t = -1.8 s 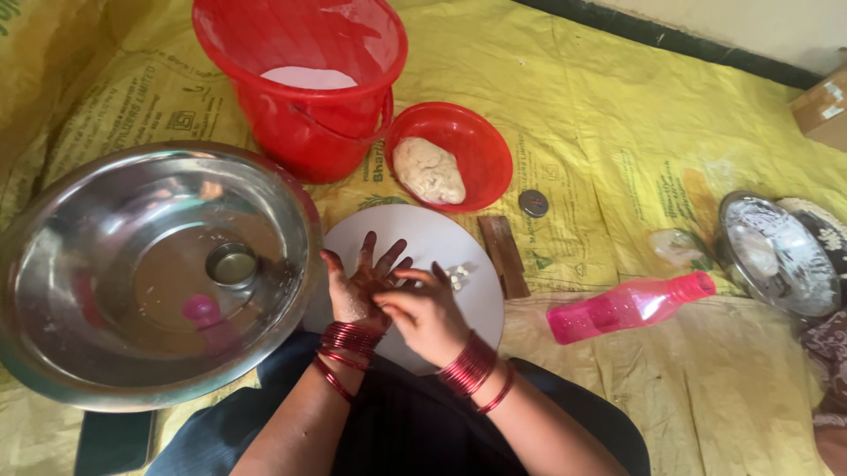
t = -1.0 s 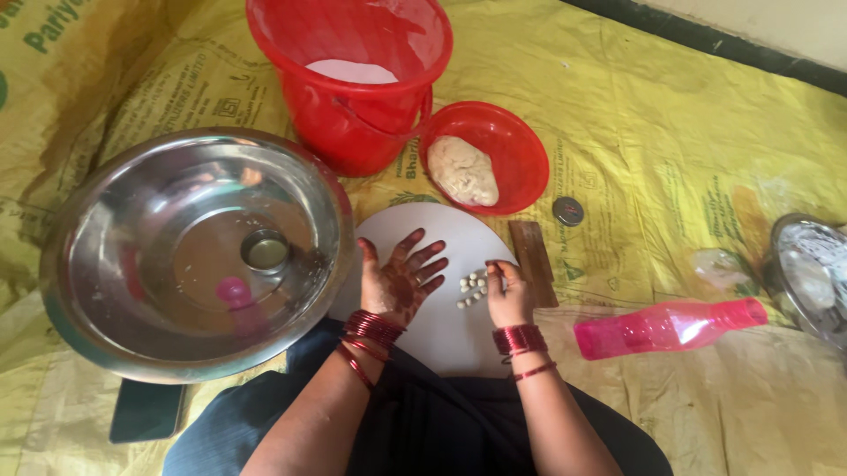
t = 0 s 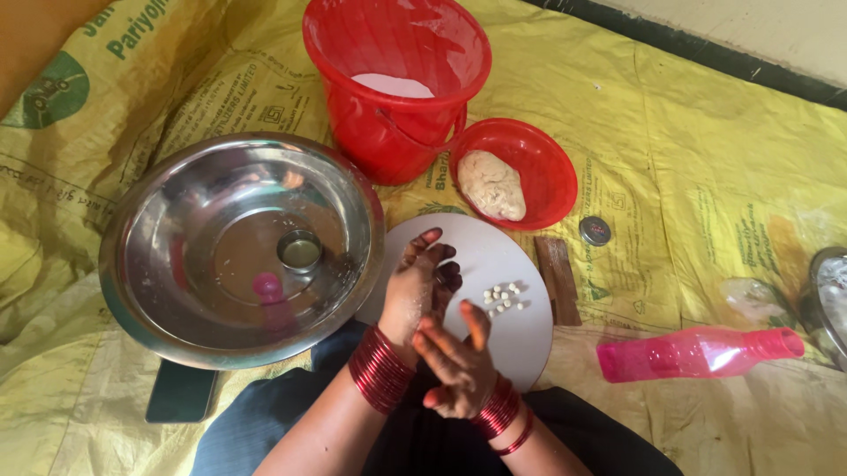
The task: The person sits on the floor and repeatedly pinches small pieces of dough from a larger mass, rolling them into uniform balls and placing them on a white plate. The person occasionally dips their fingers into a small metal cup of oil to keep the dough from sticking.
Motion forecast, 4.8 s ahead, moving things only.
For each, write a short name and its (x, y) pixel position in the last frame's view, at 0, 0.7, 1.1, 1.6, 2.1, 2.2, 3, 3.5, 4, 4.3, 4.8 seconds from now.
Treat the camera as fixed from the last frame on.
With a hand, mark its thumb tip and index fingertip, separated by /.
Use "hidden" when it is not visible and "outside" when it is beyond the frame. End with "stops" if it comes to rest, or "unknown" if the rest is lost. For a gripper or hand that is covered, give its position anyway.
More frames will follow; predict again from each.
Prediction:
left hand: (435, 250)/(438, 236) (451, 272)/(455, 258) (444, 268)/(450, 263) (392, 259)/(396, 232) (424, 254)/(439, 257) (417, 246)/(446, 256) (416, 234)/(465, 237) (384, 226)/(432, 219) (410, 255)/(459, 259) (416, 250)/(464, 259) (404, 253)/(445, 255)
right hand: (435, 394)/(421, 324) (425, 282)/(405, 243) (405, 274)/(396, 227) (379, 318)/(357, 266) (413, 295)/(397, 270) (449, 254)/(444, 236) (424, 249)/(463, 226) (540, 227)/(507, 196) (459, 240)/(447, 227) (473, 257)/(447, 223) (498, 247)/(451, 231)

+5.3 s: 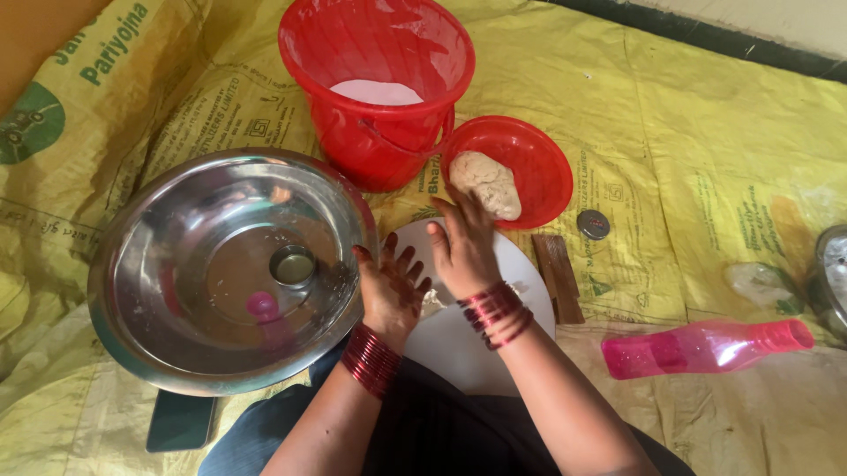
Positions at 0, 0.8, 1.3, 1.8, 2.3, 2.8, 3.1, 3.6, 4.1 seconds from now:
elongated dough strip: (430, 303) (430, 303) (430, 303) (427, 300) (316, 223) (319, 219) (330, 222) (329, 223) (336, 232)
left hand: (355, 244)/(397, 235) (433, 254)/(419, 225) (432, 262)/(428, 245) (422, 308)/(412, 278) (320, 224)/(312, 204) (320, 222)/(313, 208) (334, 225)/(326, 209) (334, 224)/(324, 209) (337, 227)/(328, 216)
right hand: (440, 230)/(441, 203) (507, 242)/(451, 215) (454, 263)/(471, 245) (453, 273)/(459, 248) (416, 280)/(451, 253) (409, 384)/(375, 355) (410, 269)/(398, 235) (400, 315)/(385, 299) (398, 271)/(406, 242)

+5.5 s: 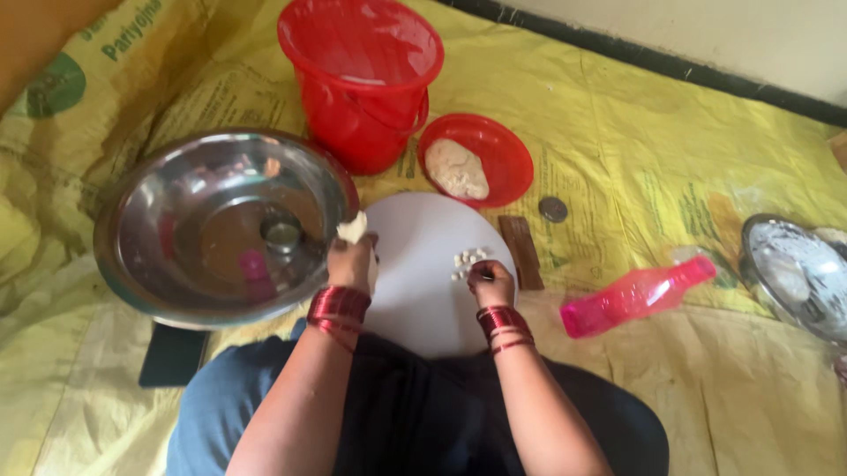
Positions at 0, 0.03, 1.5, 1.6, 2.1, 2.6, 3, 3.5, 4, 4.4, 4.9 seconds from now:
elongated dough strip: (359, 242) (363, 250) hidden hidden hidden (423, 336) (425, 342) (429, 353) (437, 374) stops
left hand: (374, 232)/(368, 230) (377, 237)/(371, 236) (376, 264)/(347, 236) (397, 281)/(382, 242) (406, 268)/(393, 244) (418, 294)/(424, 287) (438, 307)/(439, 301) (434, 305)/(432, 296) (334, 251)/(392, 237) (329, 251)/(383, 234) (348, 255)/(398, 244)
right hand: (467, 277)/(472, 275) (467, 276)/(471, 273) (420, 314)/(395, 283) (444, 301)/(406, 275) (442, 293)/(414, 271) (425, 307)/(419, 295) (445, 298)/(441, 294) (454, 296)/(456, 288) (381, 340)/(383, 294) (379, 351)/(382, 289) (390, 359)/(391, 287)

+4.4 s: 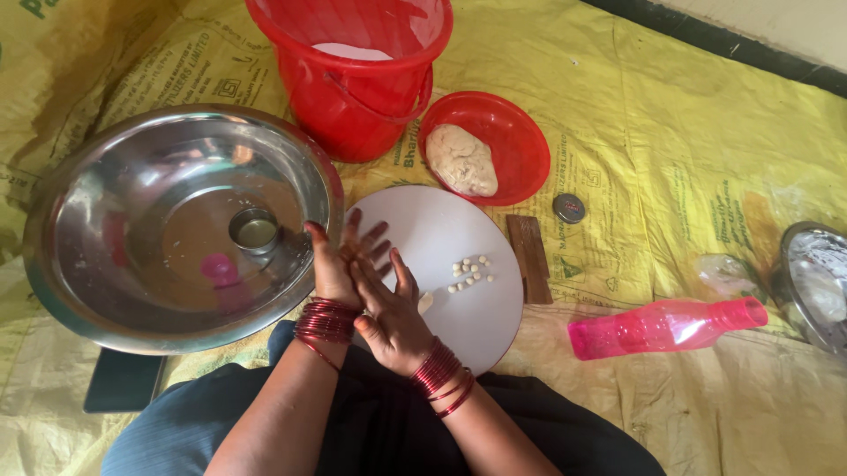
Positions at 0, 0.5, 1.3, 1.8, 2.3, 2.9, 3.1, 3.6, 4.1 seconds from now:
small dough ball: hidden hidden hidden (403, 266) (470, 270) (469, 280) (457, 261) (428, 262) hidden
left hand: (305, 226)/(361, 212) (323, 230)/(376, 221) (328, 229)/(388, 218) (324, 230)/(380, 217) (328, 231)/(380, 223) (351, 227)/(396, 231) (386, 243)/(409, 244) (403, 257)/(416, 252) (416, 267)/(418, 274)
right hand: (357, 321)/(360, 263) (367, 327)/(368, 260) (373, 315)/(388, 245) (413, 273)/(422, 250) (475, 275)/(477, 271) (458, 275)/(464, 272) (456, 260)/(457, 256) (438, 265)/(436, 257) (423, 276)/(418, 265)

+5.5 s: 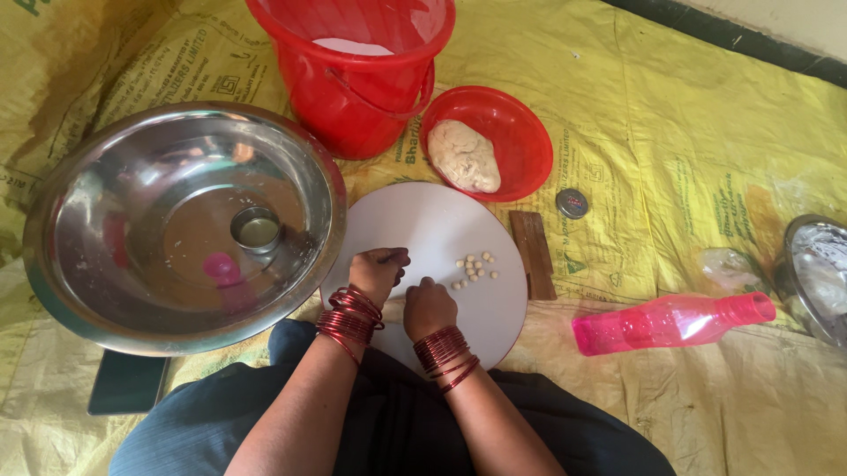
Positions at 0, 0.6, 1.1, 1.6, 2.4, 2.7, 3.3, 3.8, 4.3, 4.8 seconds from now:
elongated dough strip: (410, 307) (410, 307) (410, 307) (421, 299) (421, 291) (420, 288) (396, 300) stops
small dough ball: hidden hidden hidden hidden hidden (427, 284) (415, 277) (385, 273) stops
left hand: (406, 255)/(408, 252) (402, 267)/(396, 255) (414, 280)/(402, 264) (409, 306)/(413, 298) (420, 291)/(421, 281) (416, 286)/(422, 276) (390, 233)/(415, 231) (321, 214)/(382, 197) (343, 226)/(401, 212) (331, 221)/(388, 206)
right hand: (414, 299)/(415, 301) (405, 278)/(409, 259) (480, 270)/(480, 260) (438, 307)/(428, 293) (430, 282)/(432, 274) (435, 280)/(441, 272) (422, 278)/(421, 270) (410, 286)/(389, 266) (410, 289)/(392, 238) (427, 288)/(394, 239)

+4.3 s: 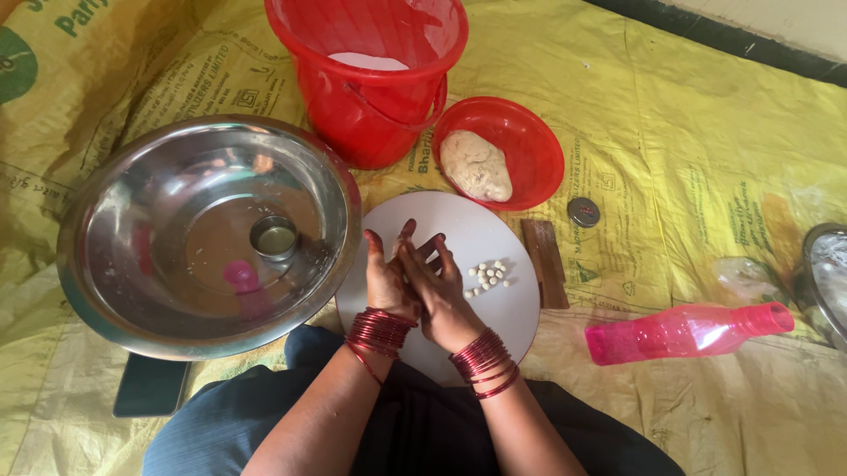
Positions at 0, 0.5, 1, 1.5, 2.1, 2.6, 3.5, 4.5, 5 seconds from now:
elongated dough strip: (409, 304) (409, 304) (409, 304) (409, 304) (409, 304) (409, 304) (409, 304) (414, 287) (417, 279)
small dough ball: (394, 278) (392, 276) (389, 275) hidden hidden hidden (435, 263) (432, 262) hidden
left hand: (356, 232)/(411, 220) (345, 228)/(398, 213) (327, 226)/(383, 206) (327, 227)/(382, 208) (327, 218)/(386, 200) (358, 219)/(411, 214) (431, 264)/(431, 263) (425, 261)/(418, 260) (414, 255)/(408, 261)
right hand: (420, 295)/(403, 244) (436, 294)/(405, 245) (427, 308)/(394, 258) (424, 304)/(387, 257) (427, 302)/(395, 250) (407, 286)/(399, 264) (439, 272)/(450, 232) (440, 270)/(448, 241) (521, 237)/(524, 238)

